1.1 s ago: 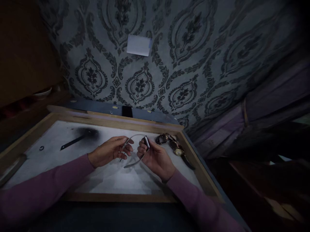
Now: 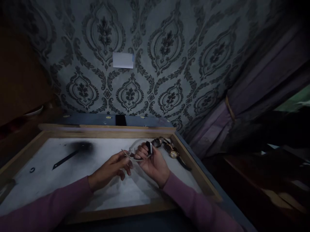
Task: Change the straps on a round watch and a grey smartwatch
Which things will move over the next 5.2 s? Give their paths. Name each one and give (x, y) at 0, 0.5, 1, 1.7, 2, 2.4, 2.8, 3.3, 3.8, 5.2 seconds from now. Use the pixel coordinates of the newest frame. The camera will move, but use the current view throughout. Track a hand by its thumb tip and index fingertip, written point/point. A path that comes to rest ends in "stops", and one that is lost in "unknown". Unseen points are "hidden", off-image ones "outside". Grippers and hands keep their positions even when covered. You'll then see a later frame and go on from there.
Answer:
grey smartwatch: (147, 149) (140, 156) (125, 172) (123, 166) (127, 167) (128, 164) (124, 167) (120, 171) (117, 175) (122, 166)
left hand: (131, 158)/(134, 156) (126, 152)/(124, 157) (128, 158)/(123, 165) (123, 152)/(115, 161) (121, 148)/(119, 155) (121, 152)/(123, 153) (122, 151)/(120, 159) (123, 155)/(121, 163) (125, 158)/(122, 162) (123, 166)/(123, 163)
right hand: (145, 141)/(149, 150) (139, 142)/(138, 152) (124, 163)/(121, 155) (128, 159)/(125, 158) (129, 156)/(127, 156) (131, 152)/(131, 153) (132, 151)/(129, 149) (130, 155)/(125, 147) (124, 165)/(120, 166) (133, 150)/(134, 154)

